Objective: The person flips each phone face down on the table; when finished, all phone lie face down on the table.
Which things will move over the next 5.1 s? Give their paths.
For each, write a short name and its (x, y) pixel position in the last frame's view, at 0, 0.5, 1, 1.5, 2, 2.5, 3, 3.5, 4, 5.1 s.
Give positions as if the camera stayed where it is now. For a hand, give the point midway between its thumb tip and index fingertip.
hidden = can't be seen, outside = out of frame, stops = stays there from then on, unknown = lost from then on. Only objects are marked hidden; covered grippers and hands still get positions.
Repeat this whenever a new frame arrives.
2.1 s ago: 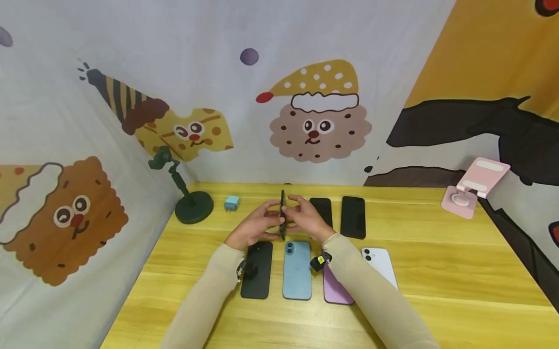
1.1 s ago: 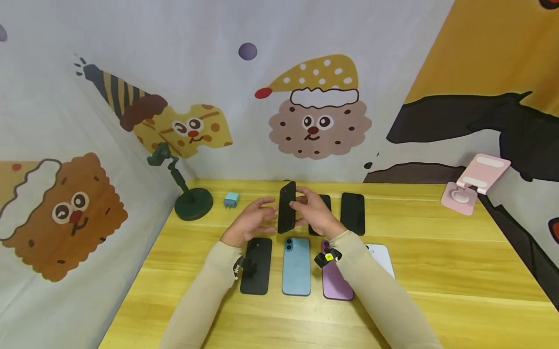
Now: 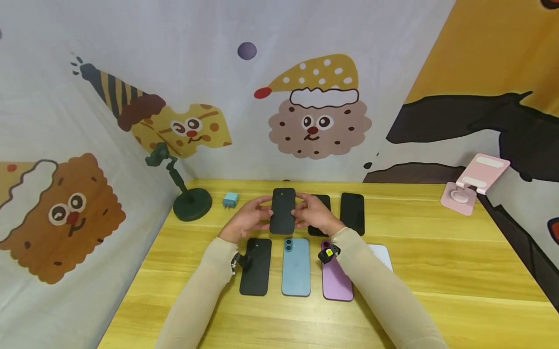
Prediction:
left hand: (274, 205) (271, 208) (272, 208) (272, 210) (271, 210) (271, 206) (286, 205) (301, 208) (312, 208) (303, 206)
right hand: (294, 202) (291, 206) (290, 206) (289, 209) (290, 210) (292, 210) (307, 203) (323, 202) (328, 204) (318, 205)

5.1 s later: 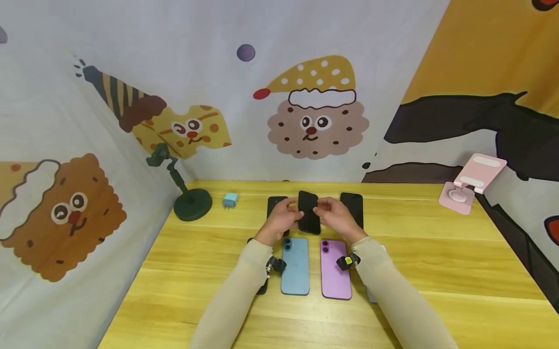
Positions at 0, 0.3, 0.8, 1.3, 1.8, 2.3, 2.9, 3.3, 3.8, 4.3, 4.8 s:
right hand: (317, 204) (312, 206) (310, 200) (312, 198) (322, 194) (323, 194) (324, 201) (323, 205) (324, 208) stops

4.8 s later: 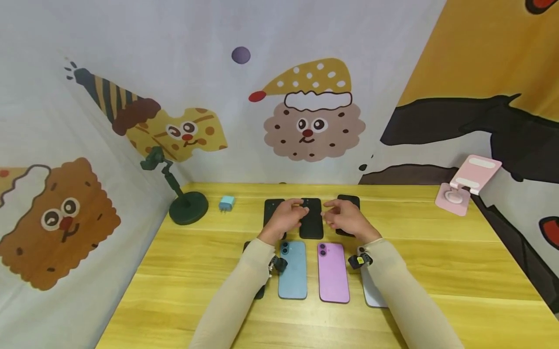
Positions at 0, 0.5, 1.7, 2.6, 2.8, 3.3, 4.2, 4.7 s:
left hand: (308, 204) (321, 201) (342, 211) (343, 210) (345, 211) (355, 214) (347, 208) (346, 208)
right hand: (325, 210) (339, 203) (361, 206) (354, 208) (353, 208) (353, 202) (364, 197) (363, 201)

